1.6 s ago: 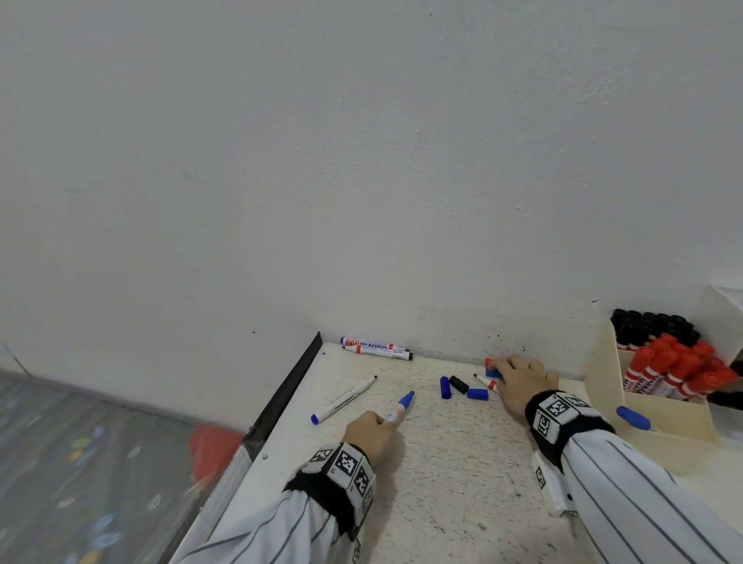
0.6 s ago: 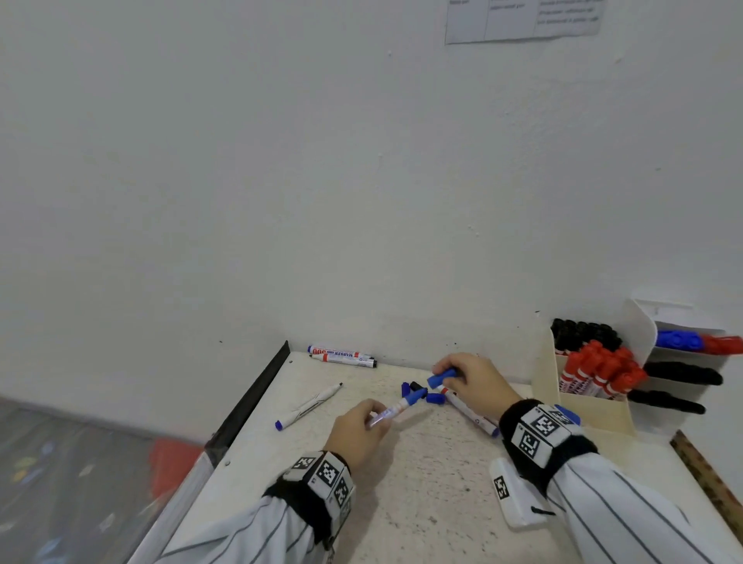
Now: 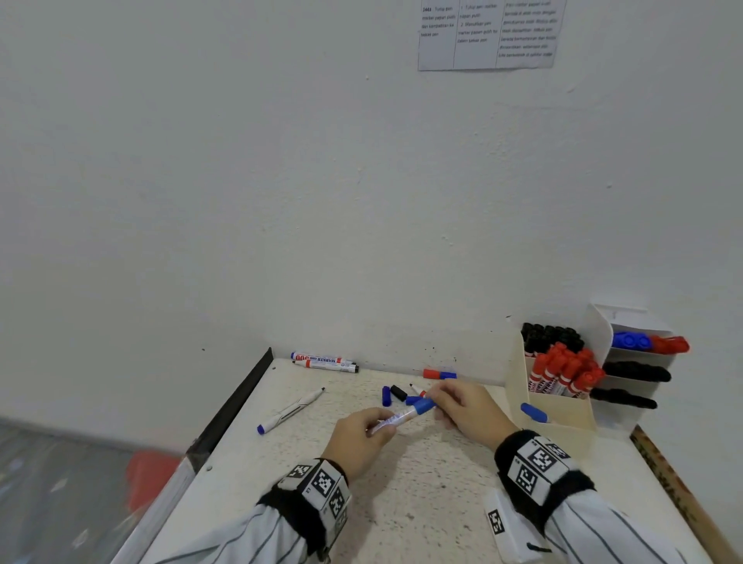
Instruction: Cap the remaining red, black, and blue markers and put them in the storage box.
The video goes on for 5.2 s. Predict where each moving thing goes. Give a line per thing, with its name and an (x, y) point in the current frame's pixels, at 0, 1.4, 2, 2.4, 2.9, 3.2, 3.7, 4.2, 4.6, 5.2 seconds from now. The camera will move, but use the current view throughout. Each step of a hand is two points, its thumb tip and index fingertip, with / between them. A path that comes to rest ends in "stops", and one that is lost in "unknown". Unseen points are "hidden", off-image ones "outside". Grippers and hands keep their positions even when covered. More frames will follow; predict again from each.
white marker with light blue neck: (401, 416) (541, 415) (547, 413) stops
light blue marker cap: (424, 405) (533, 410) (543, 408) (550, 407) stops
slim white marker with dark blue end: (290, 412) (297, 408) (333, 406) (313, 405) (331, 406) (355, 410) (401, 414) (471, 380) (607, 358) (582, 390)
dark blue marker cap: (385, 395) (385, 395) (385, 395) (386, 398) (379, 412) (385, 388) (417, 402) (485, 361) (606, 354) (582, 384)
blue whiteboard marker with red band: (418, 391) (418, 391) (418, 391) (418, 391) (418, 391) (418, 391) (418, 391) (418, 391) (442, 404) (416, 406)
left hand: (393, 419)/(401, 412) (286, 423)/(280, 415) (336, 426)/(332, 414) (308, 426)/(315, 417) (316, 418)/(321, 423) (339, 417)/(345, 418) (387, 417)/(395, 416) (459, 395)/(469, 396) (471, 438)/(462, 412) (450, 428)/(437, 423)
right hand: (430, 390)/(425, 402) (529, 420)/(516, 396) (512, 350)/(510, 362) (387, 402)/(380, 383) (379, 415)/(377, 400) (386, 385)/(383, 375) (422, 383)/(426, 408) (472, 345)/(471, 361) (592, 349)/(584, 356) (557, 370)/(547, 378)

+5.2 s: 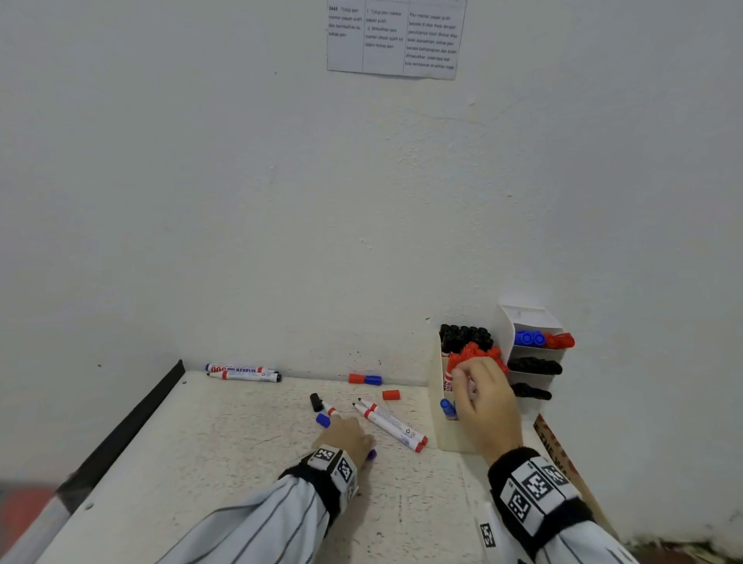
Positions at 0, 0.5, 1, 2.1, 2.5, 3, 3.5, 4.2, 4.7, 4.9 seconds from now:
slim white marker with dark blue end: (484, 386) (471, 407) stops
dark blue marker cap: (483, 380) (469, 400) stops
blue whiteboard marker with red band: (333, 414) (341, 406) (270, 406) (357, 434) (360, 426) (471, 349) (488, 400) (494, 412) stops
blue marker cap: (323, 420) (307, 434) (295, 446) (371, 423) (373, 412) (492, 316) (491, 398) (498, 407) stops
red whiteboard marker: (389, 428) (389, 428) (389, 428) (389, 428) (389, 428) (386, 429) (374, 438) (320, 410) (272, 412) (276, 410)
left hand: (370, 433)/(358, 429) (343, 419)/(339, 417) (255, 413)/(255, 420) (338, 436)/(346, 450) (351, 422)/(354, 451) (400, 435)/(395, 427) (393, 443)/(386, 436) (315, 434)/(316, 410) (269, 433)/(272, 413) (270, 433)/(273, 415)
right hand: (461, 370)/(454, 378) (382, 439)/(374, 442) (297, 455)/(289, 432) (367, 397)/(375, 429) (370, 388)/(375, 414) (480, 315)/(476, 318) (482, 398)/(478, 407) (370, 385)/(365, 377) (373, 397)/(377, 396) (390, 395)/(381, 385)

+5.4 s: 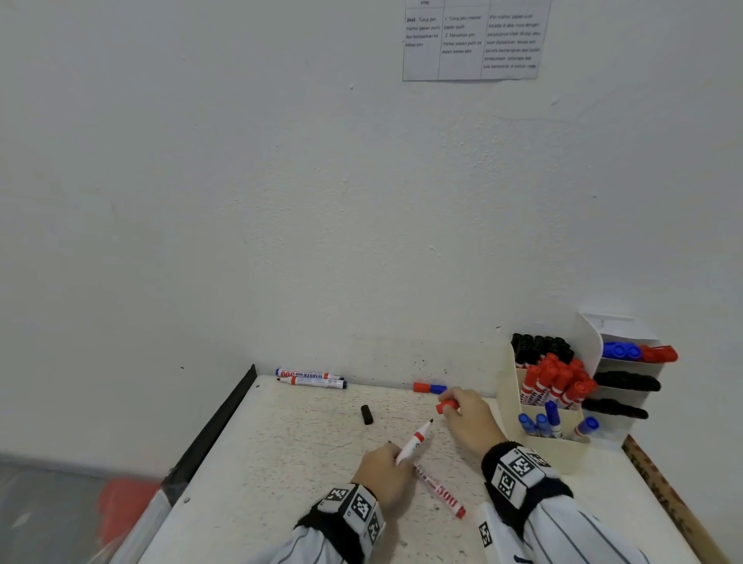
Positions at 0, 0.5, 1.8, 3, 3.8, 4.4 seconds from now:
red whiteboard marker: (413, 443) (431, 444) (542, 372) (582, 349) (546, 378) hidden
red marker cap: (447, 406) (449, 428) (562, 332) (586, 300) (549, 366) hidden
red whiteboard marker: (438, 490) (438, 490) (446, 497) (391, 459) (390, 458) (341, 424)
left hand: (410, 453)/(412, 458) (427, 448)/(433, 453) (435, 459)/(427, 467) (390, 447)/(385, 430) (388, 445)/(383, 431) (335, 434)/(338, 425)
right hand: (447, 402)/(437, 400) (444, 410)/(449, 428) (557, 334)/(551, 336) (590, 303)/(576, 292) (542, 366)/(541, 370) (416, 378)/(413, 370)

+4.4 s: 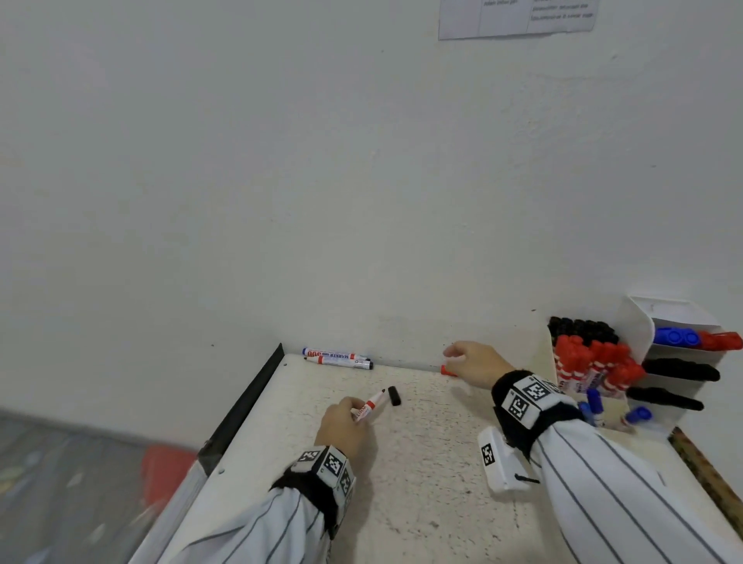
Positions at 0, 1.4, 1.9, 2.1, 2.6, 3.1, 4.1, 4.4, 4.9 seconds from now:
red whiteboard marker: (370, 405) (385, 410) (402, 380) (399, 384) (540, 330) (608, 336) (640, 324) (647, 327) (606, 359)
red marker cap: (447, 371) (404, 393) (409, 363) (412, 351) (563, 293) (638, 296) (672, 291) (685, 290) (621, 324)
black whiteboard marker with red band: (341, 362) (341, 362) (341, 362) (341, 362) (343, 362) (354, 377) (336, 377) (330, 377) (351, 380)
left hand: (364, 414)/(367, 405) (396, 410)/(392, 405) (396, 369)/(407, 392) (404, 364)/(418, 385) (365, 370)/(351, 362) (360, 377)/(347, 357) (326, 394)/(317, 384) (332, 384)/(321, 384) (347, 381)/(339, 383)
right hand: (447, 361)/(443, 352) (396, 376)/(405, 398) (402, 337)/(416, 364) (402, 335)/(412, 360) (556, 290)/(551, 288) (637, 294)/(627, 286) (666, 293)/(658, 286) (680, 291)/(671, 284) (619, 325)/(612, 317)

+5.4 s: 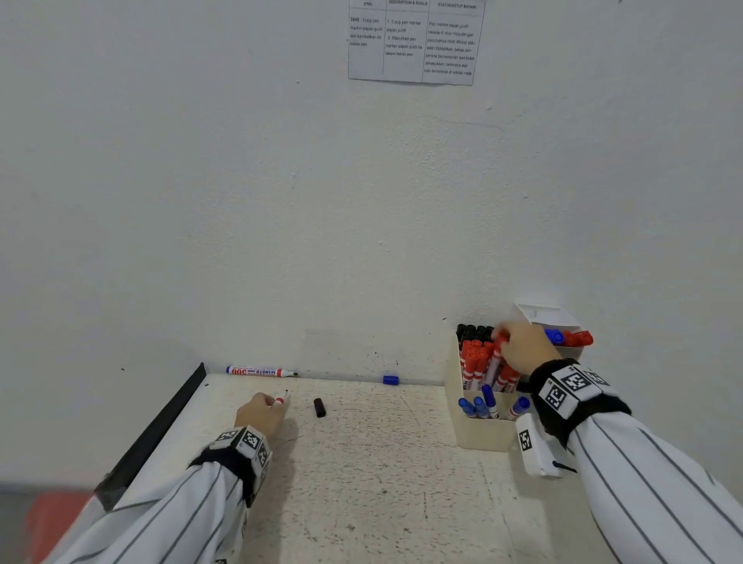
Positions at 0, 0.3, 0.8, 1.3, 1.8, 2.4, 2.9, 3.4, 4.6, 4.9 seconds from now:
black whiteboard marker with red band: (282, 399) (281, 399) (280, 418) (263, 408) (279, 419) (309, 414) (329, 389) (349, 386) (484, 306) (503, 312)
black marker cap: (319, 407) (319, 407) (319, 407) (320, 412) (333, 398) (331, 399) (342, 378) (368, 356) (499, 283) (521, 292)
blue whiteboard marker with red label: (261, 371) (261, 371) (261, 371) (261, 371) (261, 371) (261, 371) (261, 371) (261, 371) (319, 406) (344, 423)
left hand: (280, 396)/(270, 405) (279, 395)/(271, 403) (284, 407)/(279, 398) (247, 419)/(255, 408) (275, 431)/(276, 416) (312, 416)/(311, 407) (328, 380)/(336, 400) (314, 370)/(314, 383) (325, 378)/(315, 390) (343, 388)/(337, 402)
right hand: (507, 339)/(493, 337) (503, 346)/(489, 344) (441, 310)/(430, 306) (315, 424)/(305, 401) (335, 397)/(318, 395) (322, 380)/(332, 405) (338, 352)/(347, 379) (359, 349)/(361, 363) (491, 283)/(494, 277) (519, 295)/(514, 289)

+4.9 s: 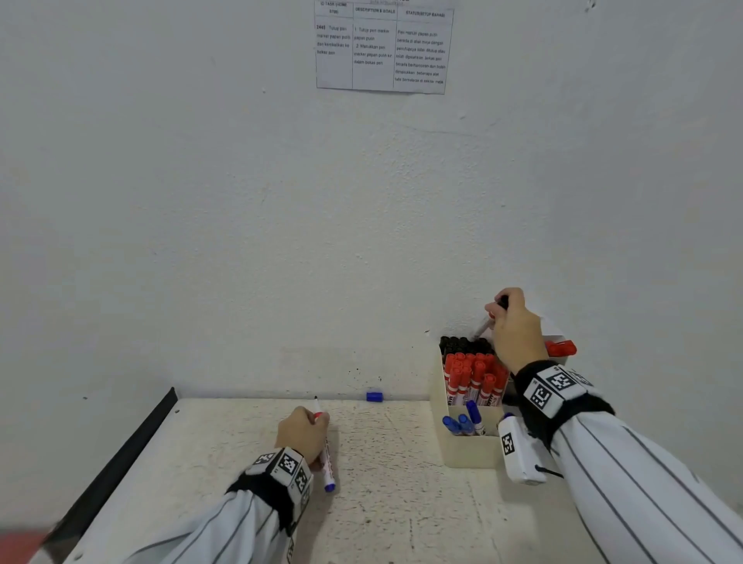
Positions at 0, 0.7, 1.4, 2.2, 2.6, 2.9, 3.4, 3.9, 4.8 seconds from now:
black whiteboard marker with red band: (485, 324) (482, 316) (477, 337) (474, 343) (477, 343) (477, 344) (453, 310) (454, 332) (446, 350)
black marker cap: (503, 302) (500, 288) (479, 316) (473, 326) (477, 326) (479, 324) (469, 279) (461, 308) (445, 346)
blue whiteboard marker with red label: (324, 448) (327, 444) (335, 456) stops
left hand: (323, 410)/(316, 425) (330, 410)/(323, 418) (339, 418)/(332, 428) stops
right hand: (501, 306)/(496, 299) (500, 293)/(491, 287) (478, 318)/(479, 313) (483, 326)/(478, 324) (480, 331)/(484, 320) (477, 326)/(478, 321) (464, 281)/(462, 278) (460, 311)/(454, 309) (452, 337)/(451, 339)

